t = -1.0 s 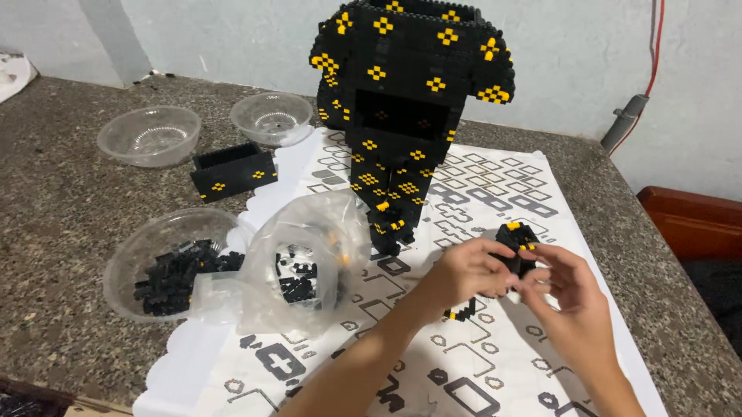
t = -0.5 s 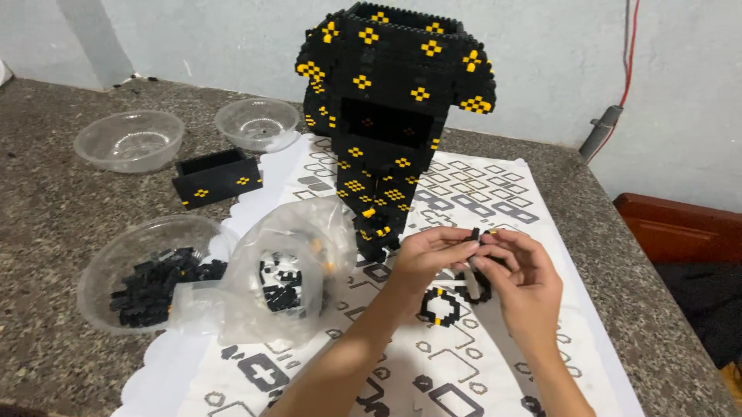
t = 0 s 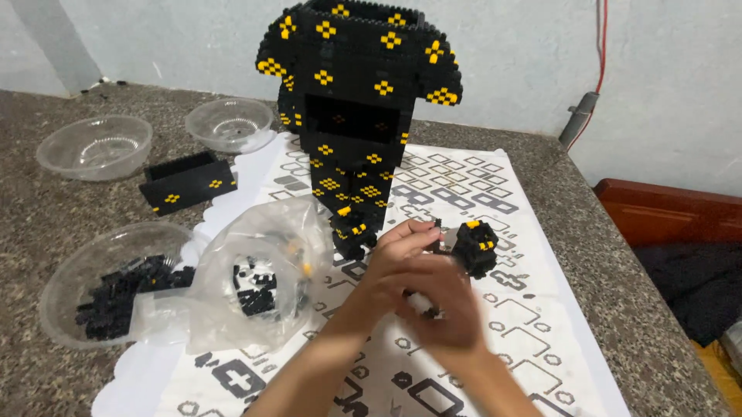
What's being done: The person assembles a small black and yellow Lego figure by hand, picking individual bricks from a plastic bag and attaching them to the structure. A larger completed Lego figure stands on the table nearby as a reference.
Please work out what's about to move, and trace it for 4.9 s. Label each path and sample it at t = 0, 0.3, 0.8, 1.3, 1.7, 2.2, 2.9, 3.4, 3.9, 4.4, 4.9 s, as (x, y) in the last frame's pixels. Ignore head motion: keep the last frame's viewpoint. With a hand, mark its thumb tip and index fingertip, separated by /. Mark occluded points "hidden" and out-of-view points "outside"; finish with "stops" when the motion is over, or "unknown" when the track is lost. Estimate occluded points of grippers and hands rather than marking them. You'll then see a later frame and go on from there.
small black brick: hidden hidden hidden hidden (310, 278) (296, 276) (499, 229) (539, 229) (530, 228) (477, 248) (468, 254)
left hand: (434, 234)/(432, 231) (440, 235)/(441, 240) (431, 230)/(429, 231) (424, 224)/(424, 227) (441, 233)/(445, 237) (446, 238)/(446, 241) (451, 237)/(446, 220) (448, 235)/(446, 221) (444, 239)/(446, 229) (461, 246)/(460, 237) (462, 249)/(461, 242)
right hand: (382, 287)/(373, 288) (281, 303)/(264, 296) (296, 296)/(262, 281) (298, 304)/(280, 300) (307, 282)/(303, 273) (291, 285)/(285, 274) (502, 241)/(510, 229) (541, 233)/(541, 221) (539, 233)/(538, 220) (485, 256)/(479, 244) (478, 263)/(473, 251)

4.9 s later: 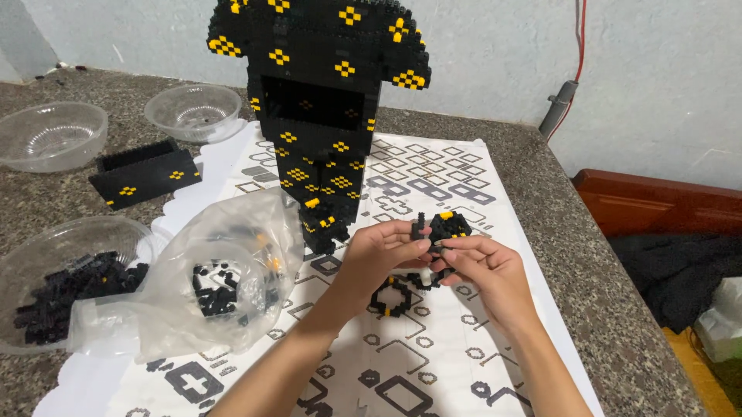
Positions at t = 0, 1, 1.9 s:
small black brick: (437, 248) (440, 254) (445, 292)
left hand: (428, 243)/(428, 235) (429, 249)/(428, 236) (418, 250)/(418, 254)
right hand: (447, 257)/(442, 245) (437, 271)/(438, 242) (460, 298)/(445, 290)

